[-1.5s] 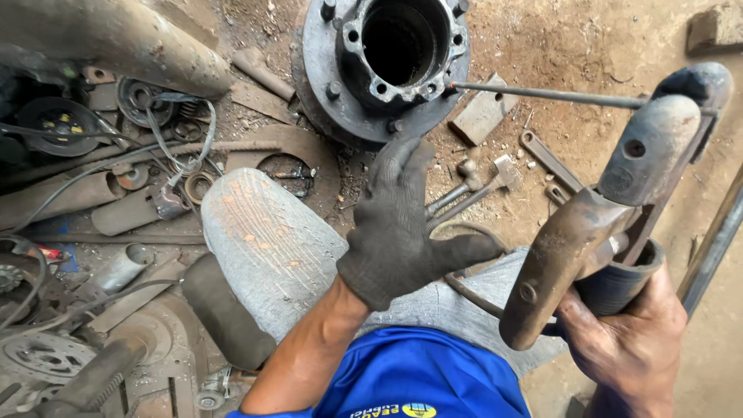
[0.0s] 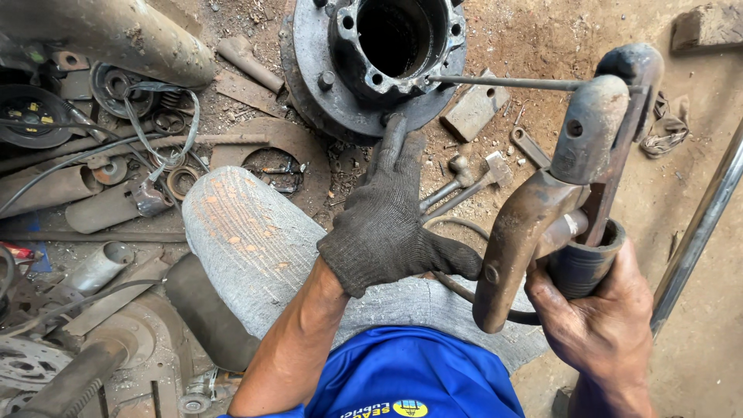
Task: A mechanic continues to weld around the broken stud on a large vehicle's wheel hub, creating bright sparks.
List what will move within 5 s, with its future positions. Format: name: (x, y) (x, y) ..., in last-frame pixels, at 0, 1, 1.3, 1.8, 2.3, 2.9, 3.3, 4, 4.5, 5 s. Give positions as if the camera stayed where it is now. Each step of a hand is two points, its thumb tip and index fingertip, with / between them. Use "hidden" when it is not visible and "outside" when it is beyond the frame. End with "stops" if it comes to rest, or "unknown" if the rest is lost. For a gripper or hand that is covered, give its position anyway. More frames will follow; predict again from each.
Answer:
welding electrode holder with rod: (586, 203) (582, 198) (612, 207) (580, 202) (577, 199) (575, 196) (605, 212) (573, 202) stops
left hand: (474, 277)/(417, 133) (466, 243)/(418, 138) (480, 277)/(416, 113) (474, 274)/(410, 132) (469, 274)/(410, 128) (469, 268)/(411, 133) (471, 270)/(413, 125) (472, 266)/(417, 115) (462, 263)/(407, 135) (460, 248)/(408, 133)
right hand: (536, 272)/(565, 245) (532, 266)/(571, 230) (550, 296)/(590, 259) (535, 276)/(568, 241) (536, 274)/(571, 236) (534, 270)/(571, 247) (544, 290)/(589, 259) (529, 274)/(562, 233) (530, 273)/(573, 235) (528, 273)/(564, 257)

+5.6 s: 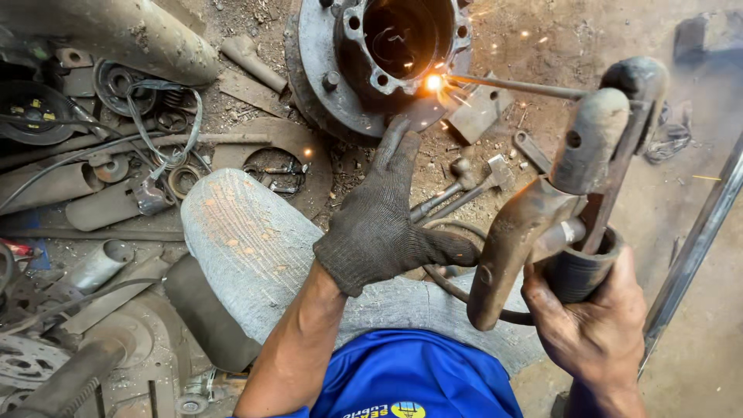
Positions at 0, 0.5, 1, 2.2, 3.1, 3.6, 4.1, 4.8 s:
welding electrode holder with rod: (583, 209) (574, 205) (571, 202) (655, 115) hidden hidden hidden (644, 105)
ball-peen hammer: (442, 194) (442, 194) (442, 194) (442, 194) (442, 194) (442, 194) (442, 194) (462, 191)
small steel punch: hidden hidden hidden hidden hidden hidden (425, 189) (368, 185)
left hand: (470, 260)/(418, 127) (469, 264)/(425, 120) (465, 264)/(413, 128) (383, 310)/(380, 229) (306, 186)/(290, 191) (349, 203)/(339, 210) (419, 195)/(413, 184) (372, 195)/(366, 165)
right hand: (534, 280)/(579, 252) (529, 275)/(576, 231) (529, 282)/(577, 230) (609, 168)/(639, 149) unknown

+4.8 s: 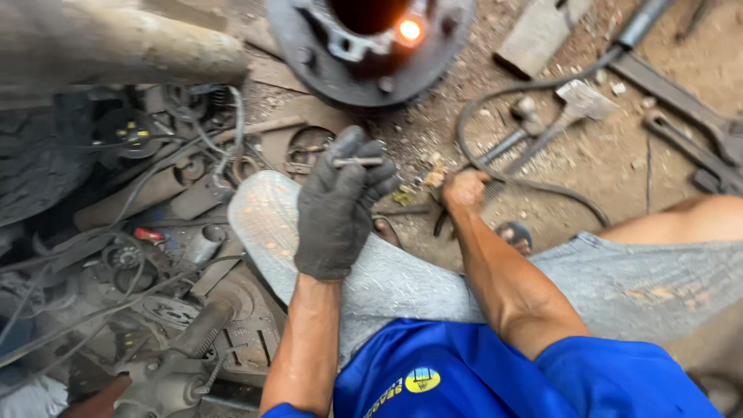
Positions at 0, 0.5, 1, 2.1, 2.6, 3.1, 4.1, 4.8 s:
ball-peen hammer: (505, 144) (524, 215) hidden (580, 162) (581, 119) (570, 112) (562, 114) (585, 120)
small steel punch: (358, 161) (323, 183) hidden (405, 13) (417, 24) (398, 16) (423, 20) (396, 39)
left hand: (360, 172)/(355, 139) (329, 198)/(315, 150) (290, 139)/(296, 140) (424, 36)/(422, 6) (421, 40)/(430, 3) (417, 39)/(421, 14) (433, 35)/(440, 2) (411, 60)/(406, 13)
right hand: (487, 181)/(488, 184) (491, 161)/(489, 156) (499, 211)/(491, 209) (546, 258)/(557, 233) (572, 234)/(585, 197) (567, 215)/(570, 223) (573, 199)/(572, 208) (592, 215)/(587, 228)

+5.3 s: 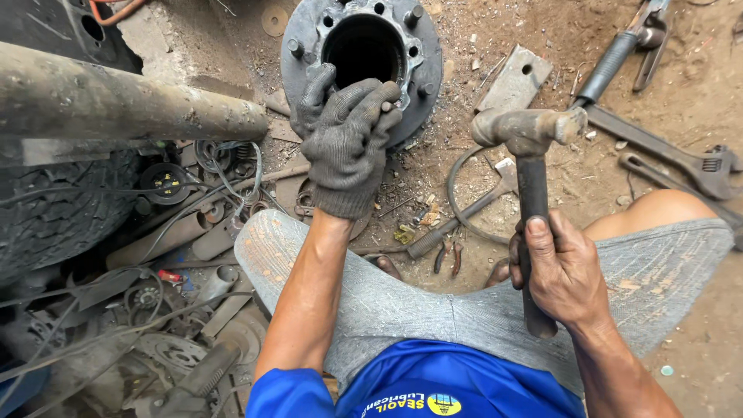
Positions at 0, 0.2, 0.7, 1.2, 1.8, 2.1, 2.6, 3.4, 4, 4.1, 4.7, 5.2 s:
ball-peen hammer: (533, 197) (534, 196) (518, 194) (457, 193) (514, 186) (515, 182) (495, 199) (482, 216) (530, 182) (538, 208) (490, 208) (490, 208)
left hand: (389, 112)/(390, 97) (393, 108)/(399, 96) (407, 112)/(403, 97) (398, 121)/(397, 101) (391, 112)/(392, 94) (402, 114)/(400, 93) (396, 110)/(396, 90) (386, 134)/(384, 100) (402, 219)/(394, 221) (406, 225)/(398, 228) (303, 98)/(273, 87) (290, 93)/(266, 75)
right hand: (533, 225)/(523, 253) (535, 229)/(527, 256) (524, 229)/(515, 252) (483, 204)/(497, 218) (529, 209)/(510, 234) (523, 213)/(511, 235) (496, 234)/(496, 242) (508, 222)/(489, 252) (514, 175)/(514, 188) (525, 188)/(531, 196) (492, 108)/(483, 110) (421, 33)/(417, 42)

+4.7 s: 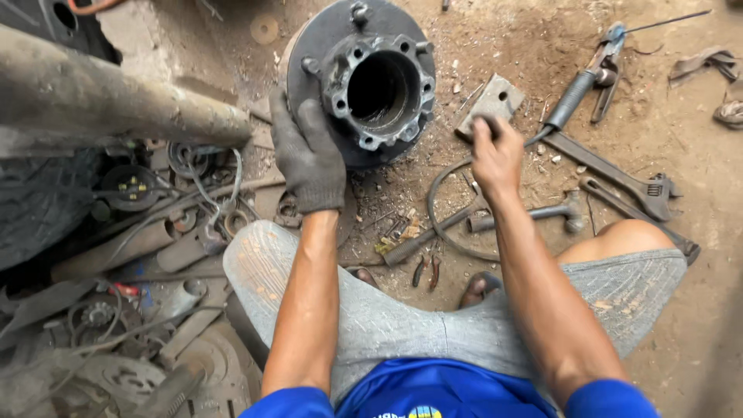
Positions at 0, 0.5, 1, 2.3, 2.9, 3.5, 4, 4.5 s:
left hand: (309, 103)/(277, 91) (294, 99)/(267, 80) (289, 100)/(276, 78) (287, 98)/(280, 82) (289, 91)/(275, 72) stops
right hand: (481, 128)/(472, 129) (422, 54)/(417, 62) (423, 54)/(419, 66) (424, 55)/(426, 62) (444, 81)/(446, 77) (502, 133)/(501, 133) (508, 133)/(506, 135) (513, 136)/(510, 138)

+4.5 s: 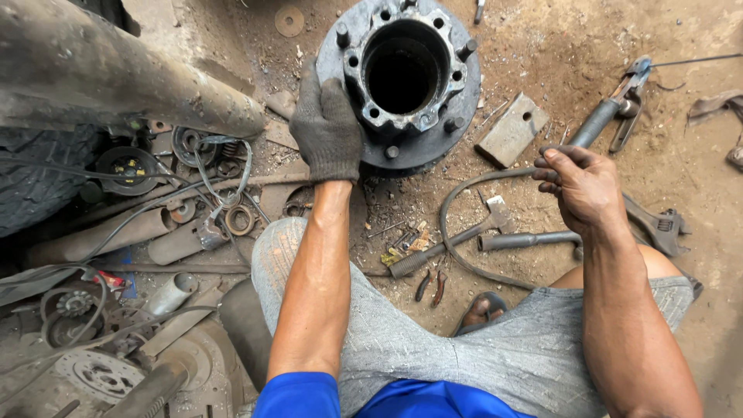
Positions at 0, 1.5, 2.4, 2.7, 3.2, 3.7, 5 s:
welding electrode holder with rod: (618, 107) outside (693, 89) (690, 92) (677, 102) (668, 106) (674, 214)
right hand: (550, 157)/(546, 159) (684, 139)/(713, 133) (628, 156)/(654, 149) (625, 158)/(650, 161) (614, 160)/(641, 164) (611, 167)/(633, 164) (614, 234)/(626, 239)

